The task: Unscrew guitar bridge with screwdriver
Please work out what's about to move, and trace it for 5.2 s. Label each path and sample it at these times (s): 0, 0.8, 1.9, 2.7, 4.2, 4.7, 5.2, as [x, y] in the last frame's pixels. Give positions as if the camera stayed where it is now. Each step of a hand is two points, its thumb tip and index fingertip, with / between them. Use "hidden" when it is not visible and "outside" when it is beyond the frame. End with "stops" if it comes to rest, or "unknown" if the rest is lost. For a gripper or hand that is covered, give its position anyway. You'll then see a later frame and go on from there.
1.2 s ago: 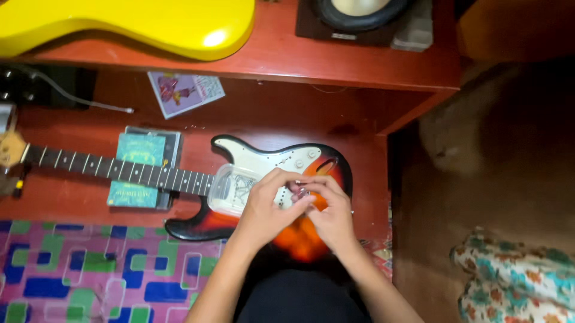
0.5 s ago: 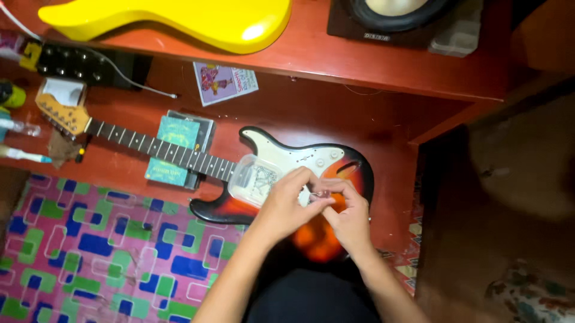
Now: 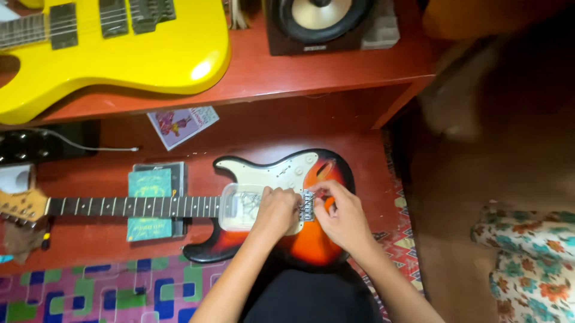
red-handled screwdriver: [327, 203] [317, 196] [329, 200] [319, 192] [356, 194] [359, 191] [325, 208]
left hand: [296, 211]/[299, 209] [298, 209]/[298, 206] [295, 210]/[299, 208] [296, 212]/[298, 208] [299, 212]/[302, 207] [295, 204]/[292, 201] [250, 203]/[241, 207]
right hand: [318, 202]/[311, 190] [300, 193]/[301, 184] [317, 202]/[324, 188] [313, 193]/[314, 180] [369, 189]/[369, 181] [361, 194]/[357, 187] [311, 207]/[322, 204]

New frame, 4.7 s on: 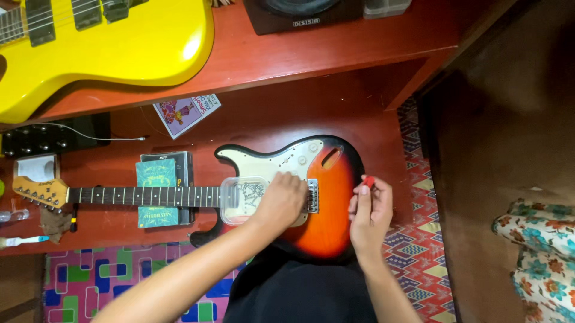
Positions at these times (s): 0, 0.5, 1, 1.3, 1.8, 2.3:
red-handled screwdriver: [367, 184] [332, 199] [322, 202] [323, 201] [316, 216] [268, 210]
clear plastic container of screws: [243, 199] [249, 200] [235, 198] [194, 154] [211, 132] [194, 130]
chrome guitar bridge: [313, 196] [313, 196] [312, 194] [312, 196] [304, 204] [256, 196]
left hand: [300, 194]/[297, 191] [252, 194]/[245, 197] [211, 198]/[212, 196] [173, 157]/[173, 160] [193, 137]/[190, 143] [178, 136]/[178, 144]
right hand: [369, 188]/[365, 179] [317, 198]/[331, 194] [303, 204]/[325, 200] [302, 206]/[319, 204] [299, 211]/[305, 210] [252, 202]/[255, 199]

